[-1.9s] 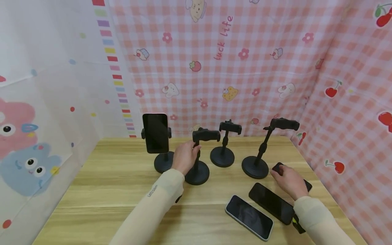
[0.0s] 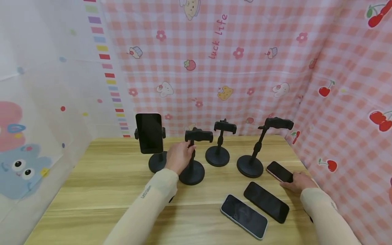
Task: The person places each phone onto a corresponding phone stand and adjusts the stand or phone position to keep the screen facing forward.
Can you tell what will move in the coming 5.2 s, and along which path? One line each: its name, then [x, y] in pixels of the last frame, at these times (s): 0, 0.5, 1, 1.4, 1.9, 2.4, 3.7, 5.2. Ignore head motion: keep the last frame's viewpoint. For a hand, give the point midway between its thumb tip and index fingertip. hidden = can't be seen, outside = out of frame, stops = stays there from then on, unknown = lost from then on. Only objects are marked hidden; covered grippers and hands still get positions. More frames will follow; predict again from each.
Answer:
pink-edged smartphone: [284, 176] [284, 176] [285, 178] [285, 178] [285, 179] [279, 178] [244, 172] [222, 161]
right hand: [284, 179] [283, 181] [284, 182] [283, 182] [282, 181] [277, 184] [240, 175] [217, 166]

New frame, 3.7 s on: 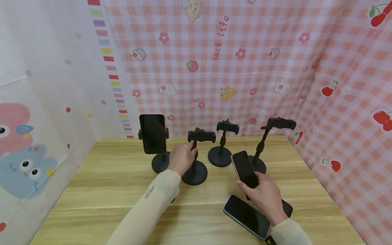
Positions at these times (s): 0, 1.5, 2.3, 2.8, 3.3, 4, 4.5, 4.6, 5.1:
pink-edged smartphone: [246, 172] [225, 161] [204, 149] [203, 143] [207, 140] [208, 136] stops
left hand: [196, 148] [191, 139] [193, 136] [194, 136] [197, 139] stops
right hand: [242, 175] [220, 165] [200, 155] [199, 149] [202, 145] [205, 142] stops

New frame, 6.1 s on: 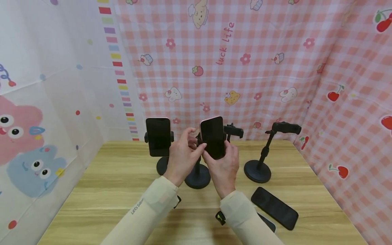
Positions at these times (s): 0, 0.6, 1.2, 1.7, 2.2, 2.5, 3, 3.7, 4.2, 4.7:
pink-edged smartphone: [213, 139] [215, 138] [213, 138] [208, 139] [207, 139] [203, 138] [205, 137] [202, 133] [201, 131] [200, 131]
left hand: [201, 138] [204, 136] [203, 136] [198, 134] [198, 134] [195, 133] [195, 132] [193, 129] [192, 127] [191, 126]
right hand: [211, 144] [212, 143] [210, 143] [213, 138] [213, 135] [211, 135] [211, 134] [208, 130] [207, 127] [206, 127]

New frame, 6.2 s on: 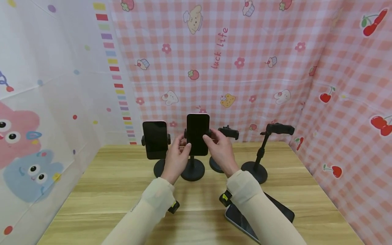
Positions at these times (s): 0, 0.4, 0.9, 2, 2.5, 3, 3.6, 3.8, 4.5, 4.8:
black round-base phone stand: [229, 134] [229, 134] [229, 134] [229, 134] [229, 134] [229, 134] [225, 149] [226, 149] [228, 153] [227, 153]
left hand: [188, 138] [187, 145] [182, 161] [200, 168] [218, 160] [222, 150] [222, 140] [224, 142] [226, 146] [226, 146]
right hand: [204, 131] [207, 133] [214, 138] [232, 150] [249, 162] [262, 174] [271, 182] [272, 186] [271, 203] [271, 208]

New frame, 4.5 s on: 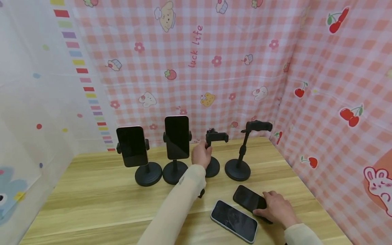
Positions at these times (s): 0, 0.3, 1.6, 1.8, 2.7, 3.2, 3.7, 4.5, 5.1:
black smartphone: [254, 204] [254, 205] [251, 205] [251, 203] [243, 185] [236, 174] [227, 167] [216, 146] [219, 140]
left hand: [208, 146] [209, 146] [209, 156] [210, 158] [211, 157] [209, 149] [209, 145] [208, 138] [210, 137]
right hand: [255, 199] [255, 204] [254, 206] [255, 204] [242, 182] [237, 174] [227, 168] [215, 150] [216, 144]

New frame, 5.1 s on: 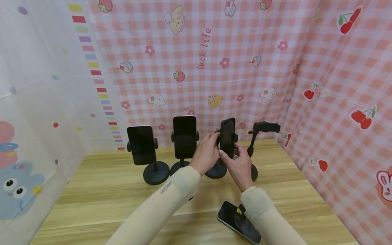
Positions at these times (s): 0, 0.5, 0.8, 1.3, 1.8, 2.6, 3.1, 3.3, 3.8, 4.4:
left hand: [217, 138] [218, 138] [220, 140] [221, 141] [218, 136] [214, 134] [212, 134] stops
right hand: [223, 145] [224, 144] [226, 145] [226, 145] [226, 144] [224, 139] [228, 133] stops

